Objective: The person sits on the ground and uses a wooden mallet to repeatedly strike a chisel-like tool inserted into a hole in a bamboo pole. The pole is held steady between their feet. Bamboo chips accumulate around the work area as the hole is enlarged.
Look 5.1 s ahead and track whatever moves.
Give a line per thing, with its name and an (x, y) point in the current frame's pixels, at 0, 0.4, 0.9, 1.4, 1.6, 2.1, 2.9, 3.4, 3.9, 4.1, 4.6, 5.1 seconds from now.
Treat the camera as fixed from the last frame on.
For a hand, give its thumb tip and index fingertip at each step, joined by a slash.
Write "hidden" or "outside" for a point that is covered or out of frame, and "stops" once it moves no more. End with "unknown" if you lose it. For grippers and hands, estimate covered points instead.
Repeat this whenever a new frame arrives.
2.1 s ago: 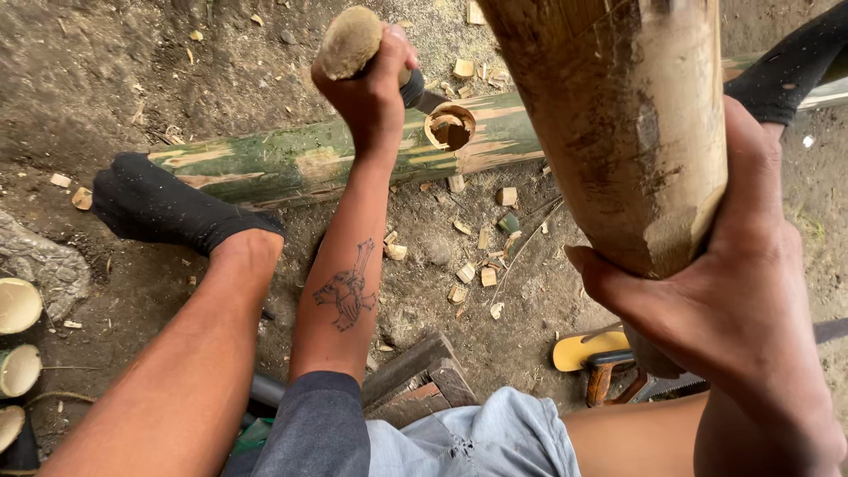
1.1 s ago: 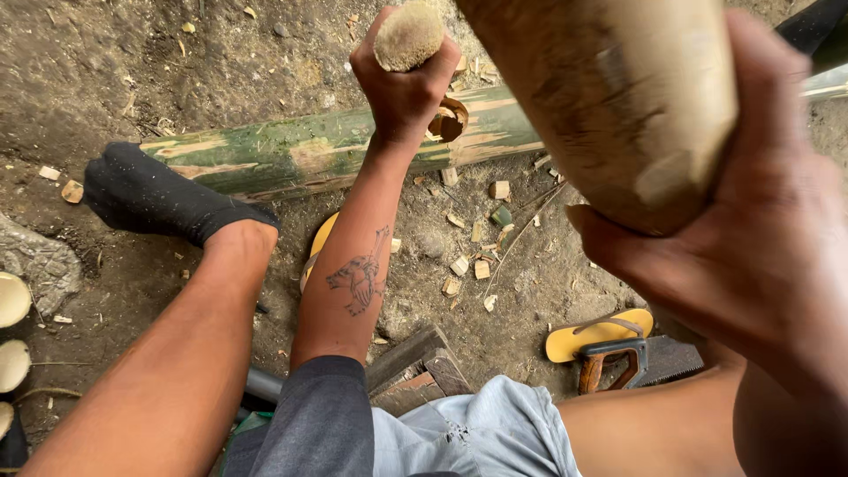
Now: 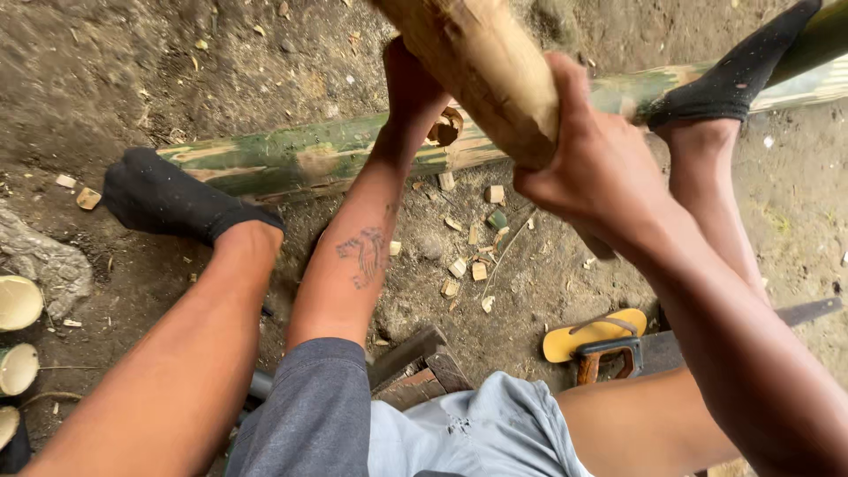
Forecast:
wooden log mallet: (484, 69) (585, 96) (642, 92) (614, 91) (542, 53) (521, 50) outside (547, 34) (579, 104) (557, 133) (639, 80) (512, 40)
wooden-handled chisel: (431, 77) (478, 146) (430, 48) (452, 54) (440, 34) (437, 46) (440, 42) (458, 127) (464, 121) (354, 82) (440, 59) (433, 70)
left hand: (455, 31)/(454, 33) (514, 114)/(499, 120) (468, 28)/(462, 22) (492, 39)/(481, 28) (494, 23)/(487, 24) (470, 16)/(477, 14) (476, 39)/(463, 51) (487, 121)/(470, 108) (486, 111)/(483, 99) (366, 41)/(360, 43) (470, 43)/(467, 45) (479, 56)/(471, 63)
right hand: (516, 165)/(547, 29) (562, 238)/(643, 138) (588, 238)/(695, 118) (563, 222)/(670, 89) (534, 180)/(615, 47) (548, 186)/(601, 65) (613, 114)/outside (546, 161)/(603, 53) (559, 230)/(621, 156) (541, 232)/(592, 182) (587, 221)/(669, 129) (536, 170)/(590, 62)

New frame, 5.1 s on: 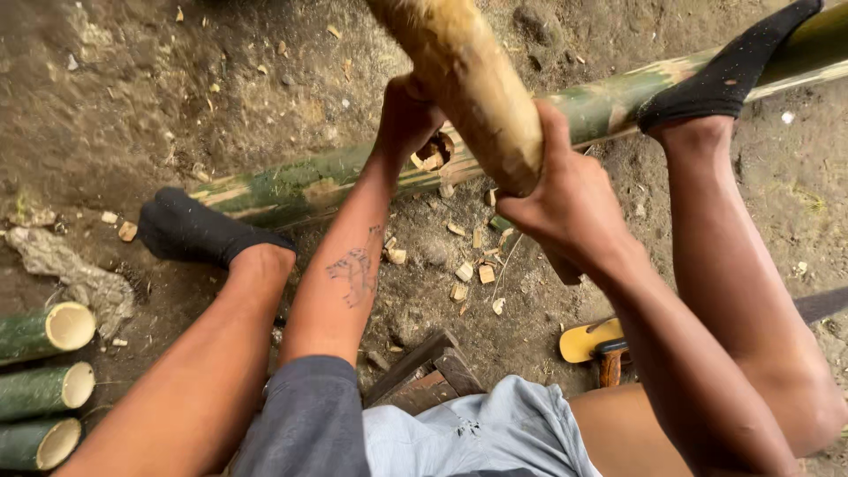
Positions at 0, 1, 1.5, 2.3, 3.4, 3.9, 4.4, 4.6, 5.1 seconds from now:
wooden log mallet: (477, 90) (548, 131) (659, 80) (468, 104) (643, 89) (559, 129) (520, 169) (502, 159) (505, 156)
wooden-handled chisel: (424, 113) (398, 122) (426, 116) (424, 122) (437, 117) (470, 191) (395, 107) (403, 89) (431, 77)
left hand: (464, 95)/(458, 101) (405, 95)/(403, 93) (447, 115)/(442, 111) (461, 124)/(455, 124) (465, 130)/(452, 102) (492, 164)/(467, 150) (423, 94)/(387, 70) (420, 55)/(405, 38) (451, 41)/(438, 60)
right hand: (513, 201)/(552, 100) (534, 232)/(573, 174) (579, 219)/(695, 105) (498, 215)/(534, 127) (558, 226)/(668, 117) (551, 260)/(613, 173) (527, 258)/(559, 205) (514, 251)/(543, 192) (514, 256)/(547, 203)

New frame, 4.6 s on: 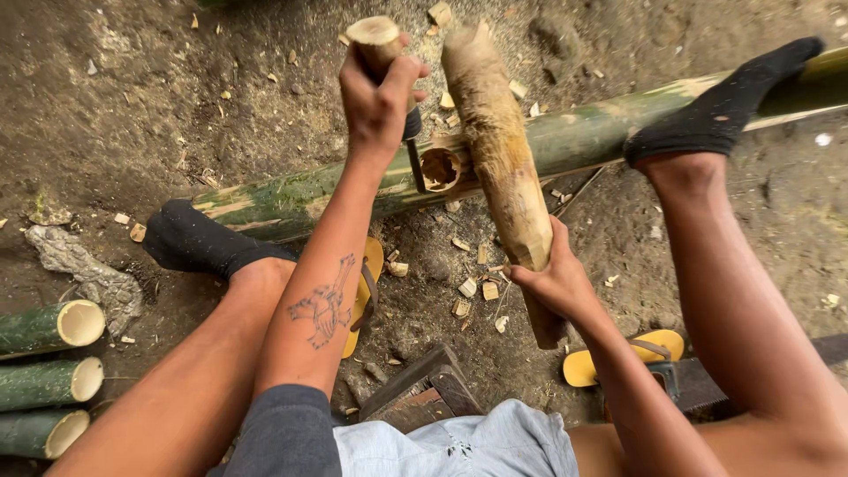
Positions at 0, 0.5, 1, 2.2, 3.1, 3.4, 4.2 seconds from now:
wooden log mallet: (504, 170) (508, 166) (586, 129) (554, 91) (459, 134) (556, 148) (532, 128)
wooden-handled chisel: (398, 95) (430, 83) (431, 86) (428, 129) (426, 165) (400, 109) (410, 135)
left hand: (414, 61)/(402, 42) (453, 46)/(438, 65) (459, 56)/(446, 60) (446, 109)/(438, 102) (454, 125)/(439, 106) (427, 88)/(411, 94) (428, 118)/(421, 117)
right hand: (510, 266)/(545, 206) (510, 271)/(550, 217) (560, 246)/(615, 162) (578, 233)/(631, 87) (513, 269)/(547, 166) (558, 287)/(615, 201) (553, 258)/(610, 137)

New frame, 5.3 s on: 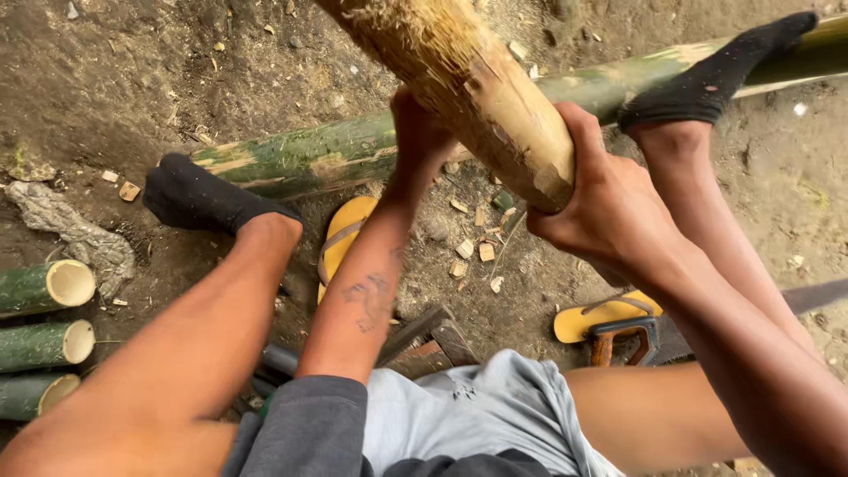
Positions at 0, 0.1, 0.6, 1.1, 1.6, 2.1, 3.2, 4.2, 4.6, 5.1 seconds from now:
wooden log mallet: (477, 93) (475, 80) (466, 121) (544, 144) (537, 141) (541, 139) (617, 83) (475, 18) (482, 37) (632, 64)
wooden-handled chisel: hidden hidden (425, 144) (399, 48) (425, 63) (421, 58) (407, 66) (437, 95) (434, 85) (431, 71)
left hand: (469, 87)/(457, 85) (475, 87)/(458, 88) (475, 117)/(472, 109) (415, 37)/(391, 8) (436, 32)/(440, 21) (431, 14)/(430, 20) (410, 20)/(409, 24) (453, 47)/(423, 36) (467, 48)/(424, 24) (446, 37)/(444, 38)
right hand: (544, 218)/(568, 120) (553, 223)/(574, 124) (522, 249)/(548, 158) (541, 242)/(581, 193) (521, 238)/(566, 196) (523, 238)/(569, 198) (594, 220)/(661, 87) (588, 161)/(609, 13) (593, 168)/(597, 35) (609, 198)/(708, 53)

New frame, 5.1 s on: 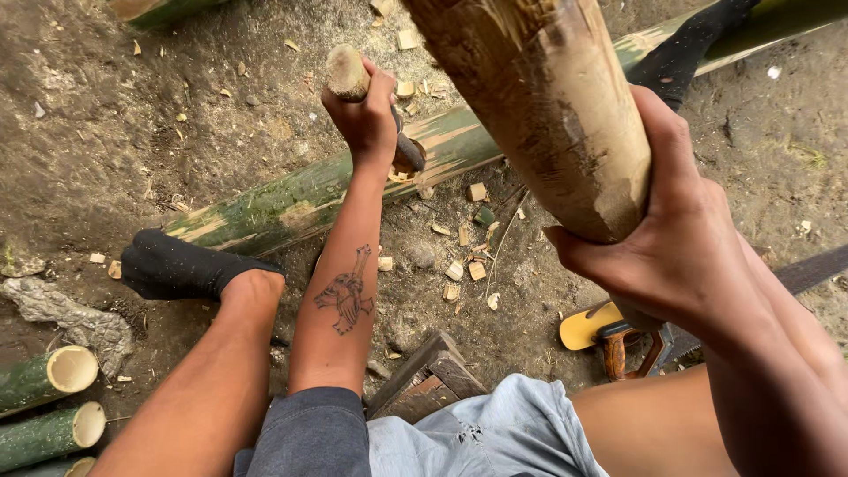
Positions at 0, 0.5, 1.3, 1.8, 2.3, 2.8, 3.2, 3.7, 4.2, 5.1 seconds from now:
wooden log mallet: (550, 99) (554, 98) (395, 125) (399, 128) (446, 154) (487, 161) (487, 149) (503, 154) (563, 116) (571, 127)
wooden-handled chisel: (374, 113) (383, 112) hidden hidden (418, 174) (380, 98) (404, 91) (402, 100) (420, 114) (400, 105)
left hand: (382, 78)/(381, 78) (394, 83)/(394, 85) (413, 119)/(401, 115) (428, 127)/(404, 111) (440, 139)/(421, 125) (396, 59)/(392, 57) (428, 69)/(424, 66) (422, 75)/(421, 77) (448, 105)/(437, 74) (419, 84)/(421, 80)
right hand: (557, 234)/(623, 81) (560, 218)/(617, 68) (524, 234)/(500, 107) (526, 235)/(516, 123) (524, 272)/(539, 166) (504, 263)/(533, 205) (502, 256)/(535, 199) (516, 269)/(550, 201) (552, 242)/(618, 123) (569, 263)/(629, 133)

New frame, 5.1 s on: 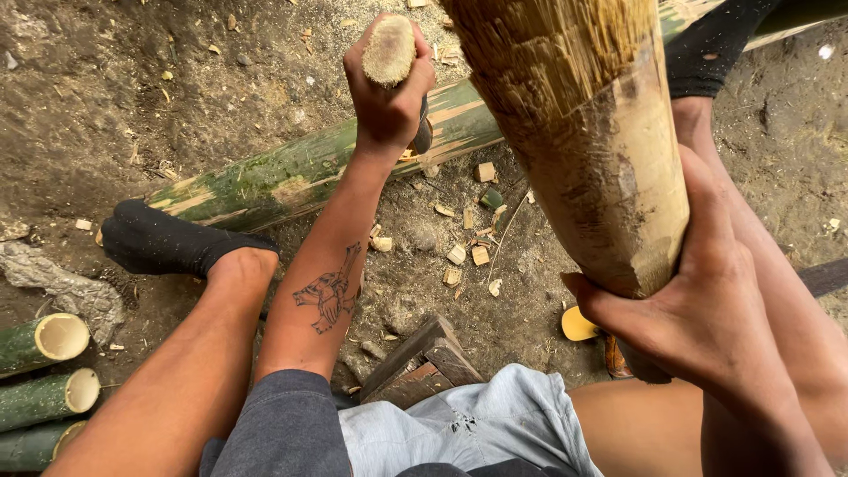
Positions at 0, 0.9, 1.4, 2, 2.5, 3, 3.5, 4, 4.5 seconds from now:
wooden log mallet: (590, 133) (496, 119) (453, 123) (431, 164) (505, 139) (563, 116) (524, 116) (687, 101) (503, 109)
wooden-handled chisel: (401, 86) (414, 115) hidden hidden (401, 97) (420, 83) (436, 108) (415, 90) (422, 110)
left hand: (424, 63)/(425, 59) (459, 94)/(449, 75) (451, 106)/(439, 94) (444, 149)/(434, 144) (426, 78)/(424, 64) (450, 81)/(420, 23) (486, 108)/(481, 105) (439, 85)/(439, 71) (474, 111)/(473, 102)
right hand: (575, 284)/(658, 146) (566, 267)/(607, 123) (558, 272)/(570, 169) (515, 293)/(530, 193) (518, 256)/(555, 190) (541, 253)/(599, 161) (549, 254)/(607, 124) (613, 257)/(729, 125) (552, 246)/(590, 109)

